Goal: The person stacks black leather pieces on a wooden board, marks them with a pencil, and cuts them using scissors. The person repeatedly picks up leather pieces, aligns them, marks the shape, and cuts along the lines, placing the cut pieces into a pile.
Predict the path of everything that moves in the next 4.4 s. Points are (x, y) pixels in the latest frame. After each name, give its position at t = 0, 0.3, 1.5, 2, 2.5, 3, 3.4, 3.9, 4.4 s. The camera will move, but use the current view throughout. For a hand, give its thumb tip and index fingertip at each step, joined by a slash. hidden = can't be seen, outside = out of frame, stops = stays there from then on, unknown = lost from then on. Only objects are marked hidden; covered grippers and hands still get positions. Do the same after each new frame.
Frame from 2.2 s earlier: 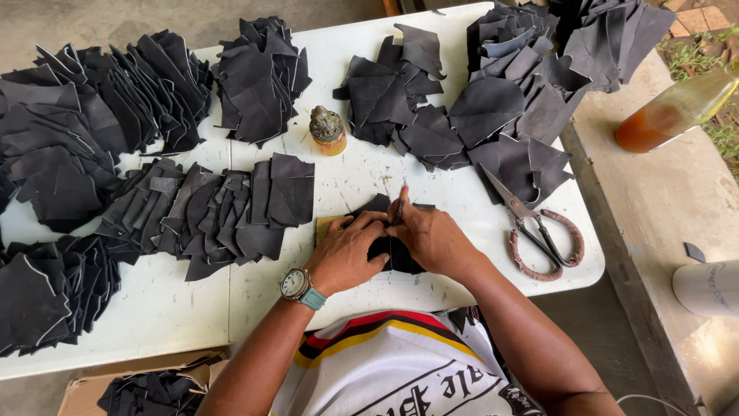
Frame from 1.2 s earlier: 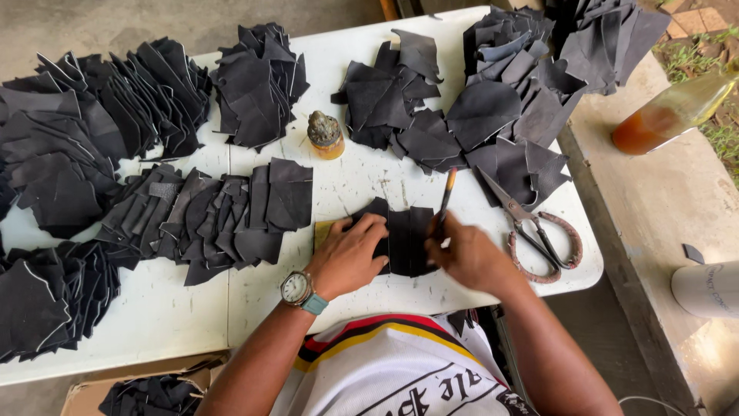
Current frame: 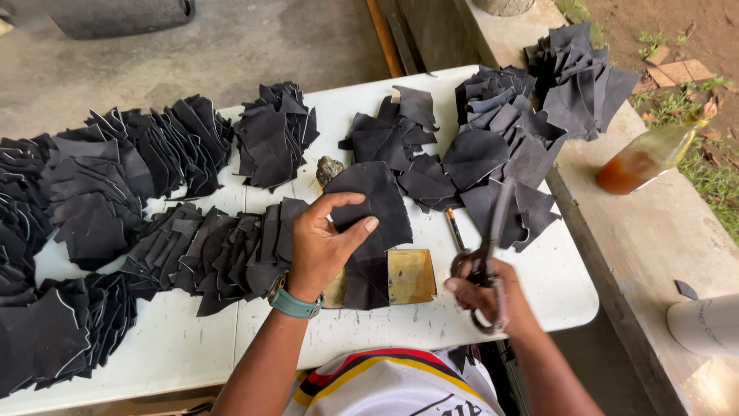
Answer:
large scissors with wrapped handles: (487, 260) (420, 276) (420, 268) (421, 267) (441, 248) (497, 248) stops
black leather piece with rounded corner: (369, 208) (352, 196) (378, 209) (381, 218) (388, 250) (430, 278) (415, 278) (418, 287) (398, 264)
small angular black leather piece: (366, 282) (366, 282) (366, 282) (366, 282) (366, 282) (366, 282) (366, 266) (399, 286) hidden
left hand: (369, 222)/(361, 202) (367, 210)/(355, 184) (389, 224)/(380, 192) (392, 236)/(385, 205) (388, 251)/(373, 207) (413, 268)/(408, 234) (367, 275)/(347, 253) (400, 274)/(395, 262) (373, 252)/(357, 224)
right hand: (450, 284)/(466, 288) (398, 289)/(406, 286) (399, 271)/(410, 277) (398, 268)/(403, 276) (424, 262)/(436, 262) (502, 266)/(516, 241) (419, 285)/(429, 252) (411, 267)/(403, 260) (409, 265)/(407, 237)

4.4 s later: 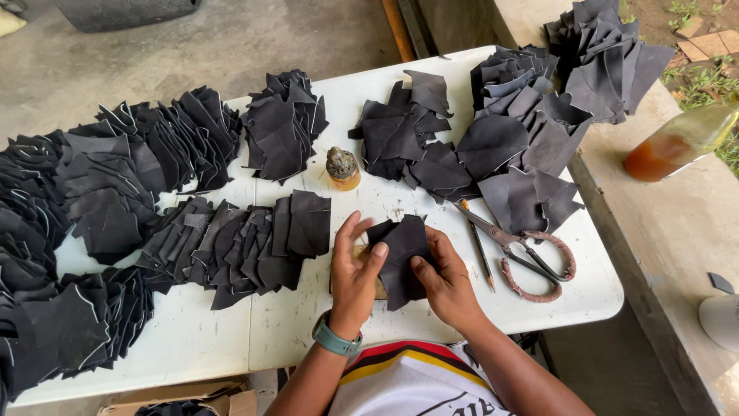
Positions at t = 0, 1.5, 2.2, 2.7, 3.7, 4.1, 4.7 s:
black leather piece with rounded corner: (403, 259) (311, 231) (311, 225) stops
oblong black leather piece: (273, 136) (273, 136) (274, 131) (264, 149) (376, 263) stops
left hand: (377, 247)/(361, 217) (327, 239)/(295, 204) (296, 169)/(264, 152) (270, 166)/(263, 151) (368, 253)/(352, 264) (325, 267)/(315, 279) (336, 272)/(330, 264)
right hand: (414, 259)/(413, 230) (464, 281)/(466, 277) (451, 304)/(444, 283) (467, 299)/(462, 281) (528, 266)/(531, 240) stops

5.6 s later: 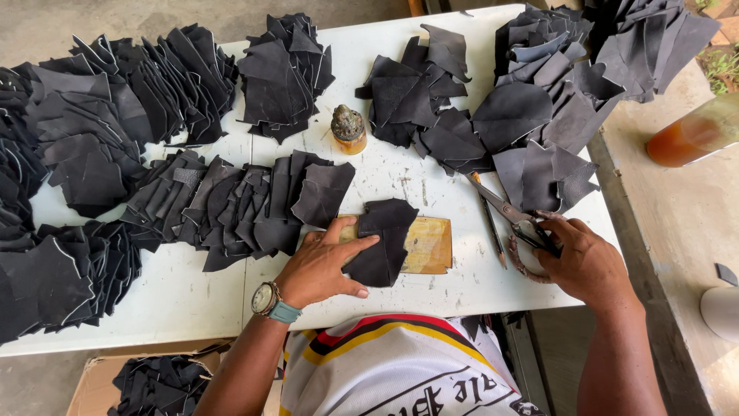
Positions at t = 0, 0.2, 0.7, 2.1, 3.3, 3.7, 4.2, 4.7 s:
large scissors with wrapped handles: (522, 221) (522, 221) (541, 223) (426, 251) (447, 225) (477, 233) (479, 275) (533, 237)
oblong black leather piece: (381, 243) (380, 243) (390, 242) (374, 166) (413, 221) (387, 232) (400, 250) (368, 247)
left hand: (364, 301)/(375, 239) (370, 294)/(367, 226) (379, 245)/(366, 217) (391, 194)/(383, 151) (424, 243)/(425, 196) (383, 234)/(398, 219) (385, 252)/(409, 248) (371, 242)/(372, 215)
right hand: (539, 254)/(544, 224) (538, 254)/(542, 224) (549, 261)/(561, 236) (404, 261)/(418, 270) (416, 244)/(414, 232) (463, 257)/(461, 252) (471, 300)/(466, 284) (539, 264)/(549, 235)

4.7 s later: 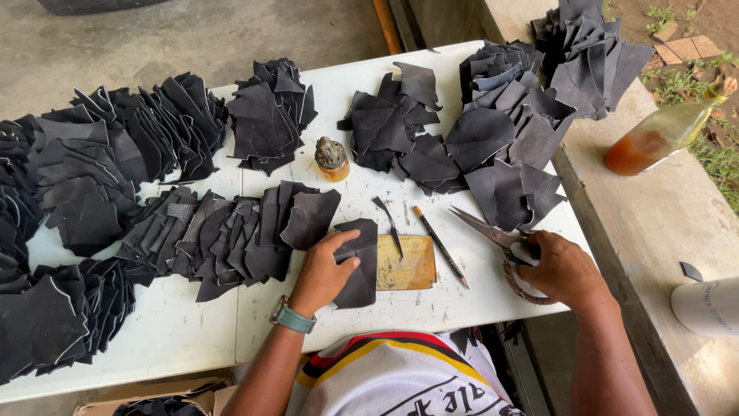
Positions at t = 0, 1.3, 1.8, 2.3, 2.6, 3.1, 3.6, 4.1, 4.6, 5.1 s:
oblong black leather piece: (356, 263) (371, 260) (368, 260) (367, 261) (367, 259) (368, 260) (366, 262) (367, 262) (367, 261) (373, 253)
dark grey pointed leather piece: (498, 194) (498, 194) (632, 167) (530, 194) (529, 193) (566, 176) (562, 170) (562, 170) hidden hidden
small jagged black leather piece: (542, 194) (542, 194) (542, 194) (542, 194) (547, 181) (575, 195) hidden hidden hidden hidden
oval black leather piece: (479, 138) (479, 138) (479, 138) (479, 138) (479, 138) (479, 138) (476, 130) (551, 174) stops
dark grey straight-edged leather piece: hidden (533, 133) (533, 133) (533, 133) (533, 133) (533, 133) (533, 133) (533, 133) (529, 125) (539, 61)
left hand: (358, 258)/(358, 232) (368, 266)/(356, 221) (366, 271)/(358, 231) (368, 272)/(359, 233) (368, 271)/(358, 233) (368, 272)/(358, 233) (366, 272)/(357, 233) (368, 271)/(360, 233) stops
right hand: (520, 270)/(527, 242) (527, 213)/(550, 194) (661, 196)/(669, 187) (539, 201)/(565, 201) (526, 190)/(556, 180) (564, 174)/(583, 157) (476, 132)/(491, 115) (551, 166)/(563, 142) (531, 138)/(544, 130) (585, 76)/(603, 66)

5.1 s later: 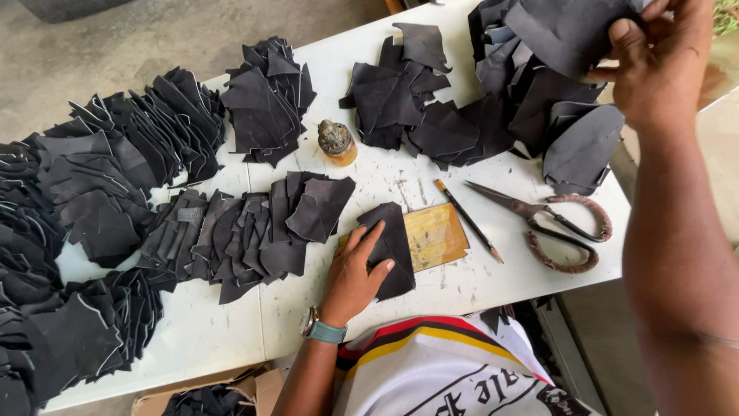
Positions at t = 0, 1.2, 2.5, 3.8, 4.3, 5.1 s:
black pencil with orange end: (469, 221) (469, 221) (469, 221) (469, 221) (469, 221) (487, 208)
large scissors with wrapped handles: (533, 213) (533, 213) (538, 231) (525, 214) (548, 212) (548, 212)
oblong black leather piece: (389, 250) (380, 257) (362, 237) stops
dark grey straight-edged leather piece: (566, 29) (423, 215) (367, 202) (404, 218) (439, 240) (442, 240)
left hand: (390, 265)/(379, 225) (380, 261)/(353, 218) (368, 217)/(359, 199) (396, 222)/(391, 198) (424, 244)/(415, 217) (424, 245)/(424, 212)
right hand: (617, 39)/(638, 25) (446, 224)/(428, 221) (560, 271)/(563, 231) (506, 231)/(533, 219) (483, 245)/(486, 218) (502, 231)/(502, 213)

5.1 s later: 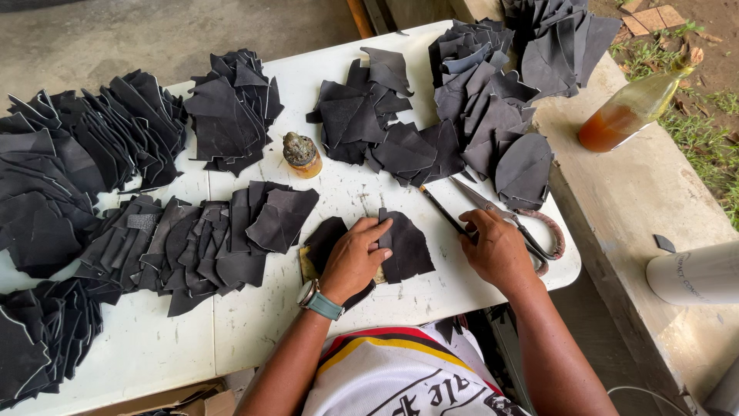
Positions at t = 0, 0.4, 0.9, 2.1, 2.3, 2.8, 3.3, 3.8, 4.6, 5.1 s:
black pencil with orange end: (448, 215) (441, 222) (441, 222) (441, 222) (441, 222) (441, 222) (441, 222) (441, 222) (433, 195) (398, 224)
oblong black leather piece: (329, 246) (329, 246) (348, 263) (360, 257) (359, 257) (360, 258) (362, 257) (360, 251) stops
dark grey straight-edged leather piece: (404, 246) (406, 247) (397, 246) (396, 250) (395, 250) (396, 252) (392, 250) (390, 245) (394, 259) (394, 259)
left hand: (390, 252)/(390, 219) (390, 255)/(392, 222) (358, 257)/(336, 222) (350, 258)/(348, 227) (349, 259)/(346, 228) (350, 260)/(348, 229) (339, 243)/(339, 224) (377, 267)/(372, 245) (381, 281)/(376, 252) (379, 278)/(375, 258)
right hand: (464, 237)/(463, 220) (457, 234)/(455, 217) (404, 268)/(393, 244) (395, 277)/(391, 245) (394, 277)/(392, 245) (395, 274)/(391, 245) (386, 275)/(381, 240) (382, 276)/(380, 238) (413, 223)/(411, 215) (385, 240)/(388, 236)

